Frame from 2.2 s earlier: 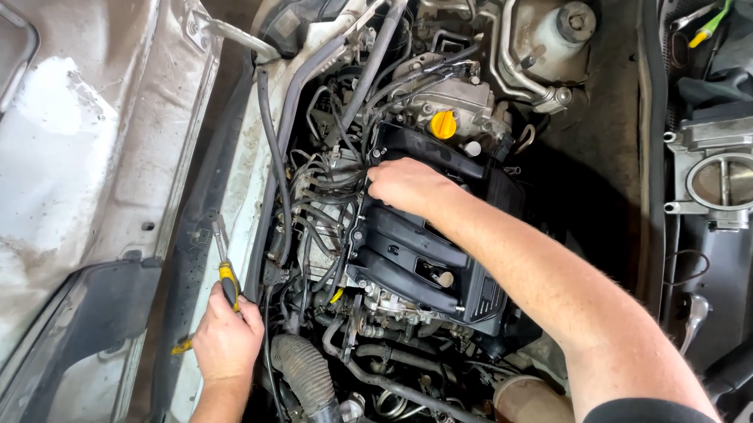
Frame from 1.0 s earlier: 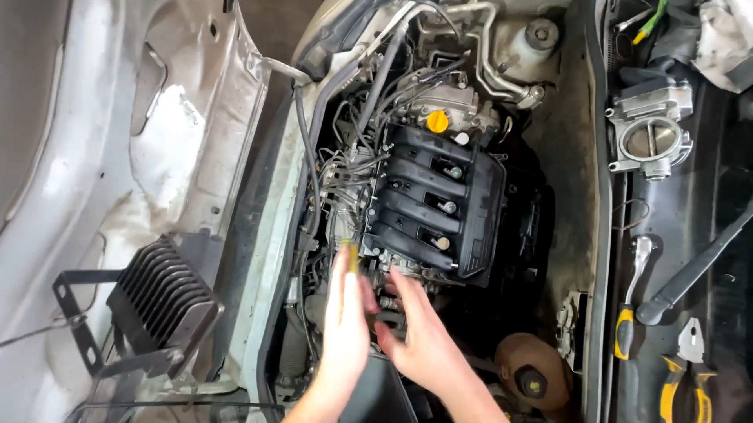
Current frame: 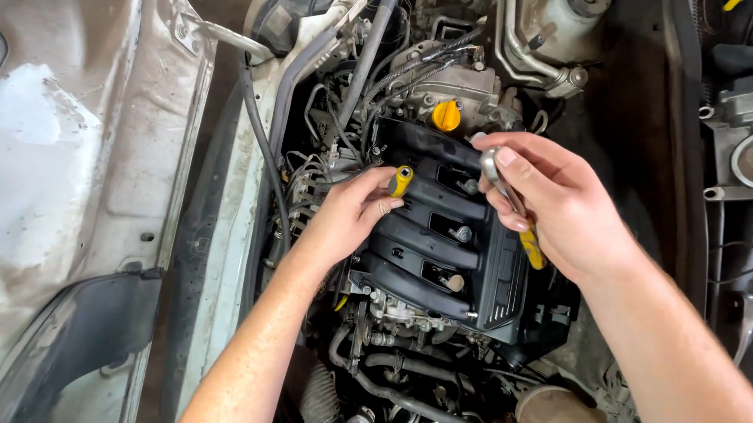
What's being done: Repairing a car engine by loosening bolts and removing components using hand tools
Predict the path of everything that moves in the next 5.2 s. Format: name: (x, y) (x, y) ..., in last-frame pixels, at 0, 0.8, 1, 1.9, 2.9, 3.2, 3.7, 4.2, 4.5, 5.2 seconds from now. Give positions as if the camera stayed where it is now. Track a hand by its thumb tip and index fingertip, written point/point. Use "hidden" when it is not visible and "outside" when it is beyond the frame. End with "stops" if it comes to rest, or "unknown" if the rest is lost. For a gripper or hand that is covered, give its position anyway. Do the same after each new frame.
small yellow-handled ratchet wrench: (513, 209) (526, 244) (456, 204) hidden hidden (463, 212) (478, 204) (474, 207) (469, 206) (467, 210)
left hand: (398, 204)/(400, 173) (400, 202)/(404, 178) (399, 202)/(407, 179) (402, 206)/(407, 185) (398, 204)/(410, 189) (405, 202)/(405, 190) (405, 199)/(407, 181) (399, 199)/(402, 176) (403, 206)/(410, 176) (393, 210)/(405, 161)
right hand: (498, 160)/(471, 151) (497, 211)/(483, 202) (422, 215)/(417, 181) (400, 192)/(415, 191) (400, 200)/(413, 193) (393, 189)/(430, 193) (391, 187)/(428, 194) (385, 197)/(418, 193) (399, 193)/(416, 188) (392, 200)/(407, 193)

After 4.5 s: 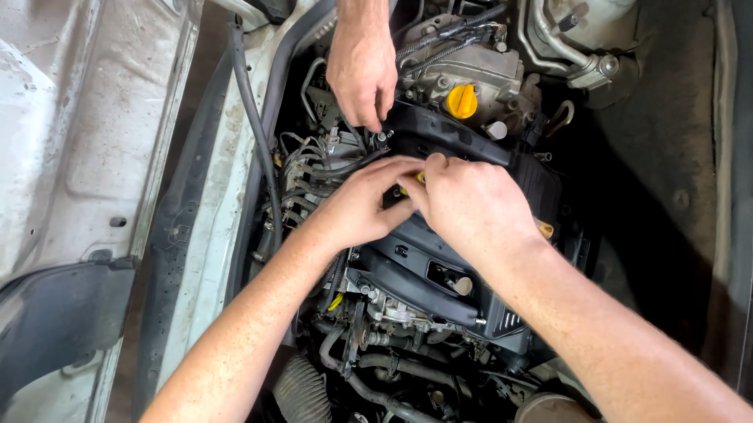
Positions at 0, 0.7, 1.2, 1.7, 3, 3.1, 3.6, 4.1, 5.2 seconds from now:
yellow and black socket driver: (413, 183) (410, 188) (418, 185) (423, 180) (413, 189) (413, 185) (419, 189) (379, 220) (379, 245)
small yellow-handled ratchet wrench: (497, 204) (494, 208) (493, 211) (498, 207) (486, 207) (479, 208) (457, 192) (445, 237) (464, 253)
left hand: (420, 200)/(430, 166) (408, 204)/(426, 149) (417, 208)/(430, 149) (417, 205)/(426, 145) (416, 208)/(426, 139) (415, 202)/(424, 144) (406, 208)/(413, 185) (372, 240)/(373, 240) (396, 259)/(396, 231)
right hand: (417, 186)/(436, 180) (410, 193)/(426, 185) (412, 188)/(442, 190) (407, 186)/(445, 188) (413, 191)/(437, 189) (409, 183)/(441, 188) (414, 189)/(441, 181) (370, 232)/(395, 226) (383, 255)/(397, 248)

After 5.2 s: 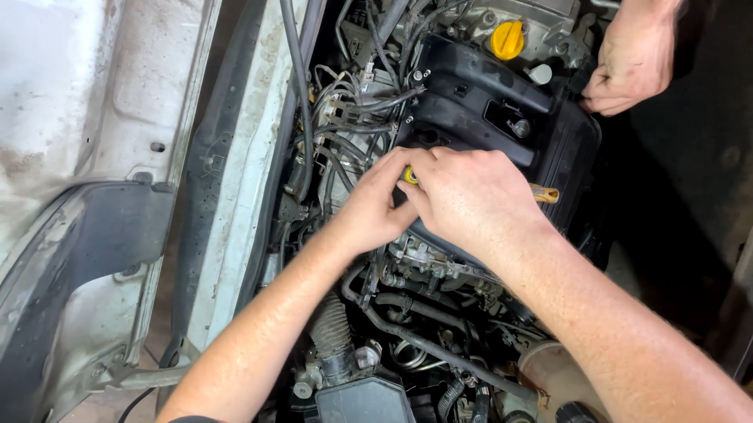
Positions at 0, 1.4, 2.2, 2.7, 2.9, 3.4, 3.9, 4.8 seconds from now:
yellow and black socket driver: (409, 175) (404, 171) (404, 180) (405, 178) (405, 176) (407, 175) (394, 173) (392, 177)
small yellow-handled ratchet wrench: (494, 186) (483, 234) (469, 146) (436, 164) (438, 164) (454, 149) (420, 174) (443, 117)
left hand: (425, 192)/(427, 163) (415, 177)/(447, 156) (428, 181)/(442, 156) (413, 183)/(441, 161) (418, 179)/(446, 156) (418, 185)/(440, 160) (414, 181)/(424, 170) (410, 190)/(412, 160)
right hand: (413, 183)/(427, 178) (453, 206)/(429, 188) (415, 184)/(389, 163) (417, 170)/(385, 156) (417, 165)/(386, 157) (423, 167)/(399, 172) (400, 182)/(400, 162) (441, 195)/(411, 178)

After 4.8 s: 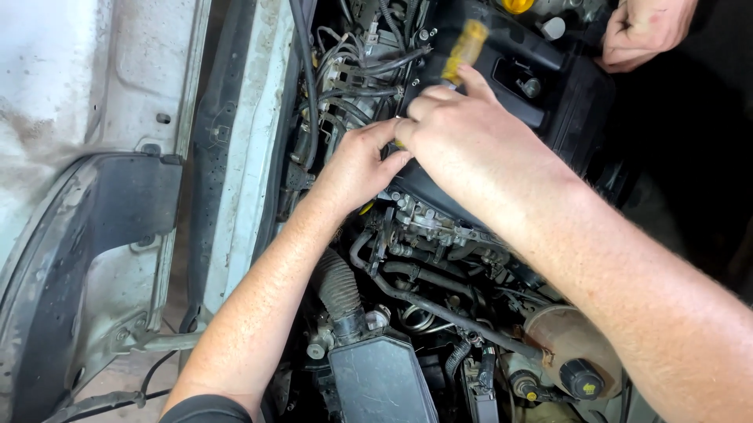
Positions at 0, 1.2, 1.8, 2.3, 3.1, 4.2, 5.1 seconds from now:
yellow and black socket driver: (399, 141) (405, 143) (416, 158) (427, 171) (406, 213) (404, 207) (396, 205)
small yellow-handled ratchet wrench: (451, 75) (475, 102) (418, 129) (466, 166) (478, 208) (428, 203) (456, 200)
left hand: (417, 154)/(419, 123) (400, 155)/(407, 117) (295, 173)/(255, 140) (283, 170)/(253, 137) (287, 169)/(258, 138) (291, 181)/(258, 145) (410, 217)/(409, 173)
right hand: (448, 157)/(418, 140) (430, 154)/(422, 138) (406, 154)/(425, 137) (440, 185)/(453, 167) (419, 225)/(419, 203) (406, 218)/(436, 212) (417, 214)/(423, 200)

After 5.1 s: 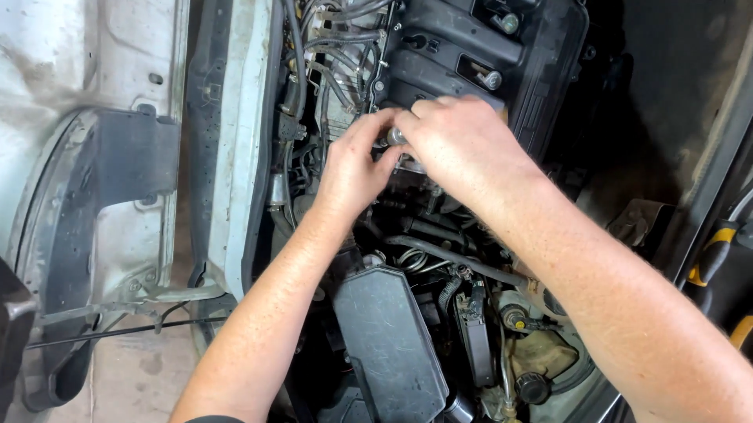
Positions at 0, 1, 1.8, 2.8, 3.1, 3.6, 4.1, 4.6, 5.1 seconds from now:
small yellow-handled ratchet wrench: (441, 127) (453, 123) (445, 131) (403, 148) (410, 140) (410, 143) (407, 144) (411, 146) (457, 140)
left hand: (401, 152)/(397, 107) (399, 157)/(406, 85) (406, 161)/(397, 87) (406, 169)/(404, 106) (399, 161)/(402, 102) (402, 164)/(409, 92) (399, 164)/(399, 94) (395, 162)/(409, 101) (403, 160)/(412, 96)
right hand: (406, 143)/(411, 130) (418, 149)/(415, 142) (419, 156)/(408, 147) (398, 166)/(409, 151) (402, 159)/(417, 150) (404, 159)/(413, 140) (407, 157)/(408, 141) (406, 158)/(412, 140) (407, 156)/(418, 144)

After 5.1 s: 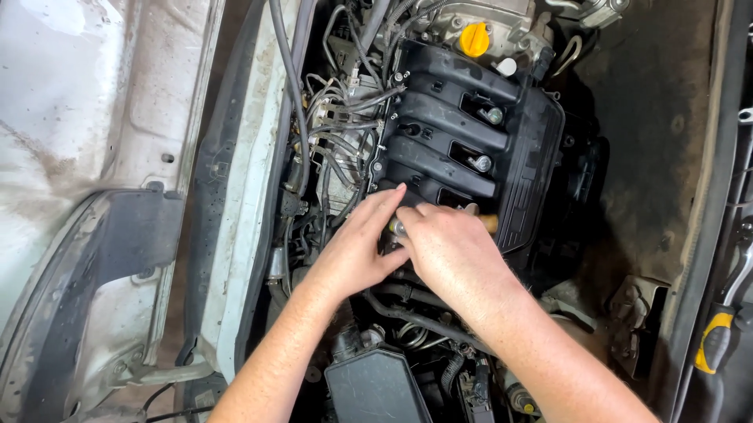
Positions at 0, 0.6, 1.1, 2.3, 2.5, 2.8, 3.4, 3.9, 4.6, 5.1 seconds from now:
yellow and black socket driver: (392, 226) (388, 224) (389, 218) (385, 212) (397, 190) (420, 52) (411, 45) stops
small yellow-handled ratchet wrench: (447, 226) (448, 219) (404, 224) (446, 213) (432, 186) (459, 29) (437, 19) (436, 28) (476, 48) (428, 33)
left hand: (396, 242)/(403, 186) (395, 239)/(395, 187) (391, 233)/(400, 184) (297, 153)/(265, 129) (294, 143)/(259, 116) stops
right hand: (400, 240)/(410, 228) (403, 240)/(403, 220) (396, 234)/(409, 224) (401, 226)/(400, 208) (413, 191)/(418, 174) (430, 42)/(454, 36) (422, 36)/(435, 20) (418, 41)/(436, 32) (406, 46)/(441, 47) (404, 56)/(431, 41)

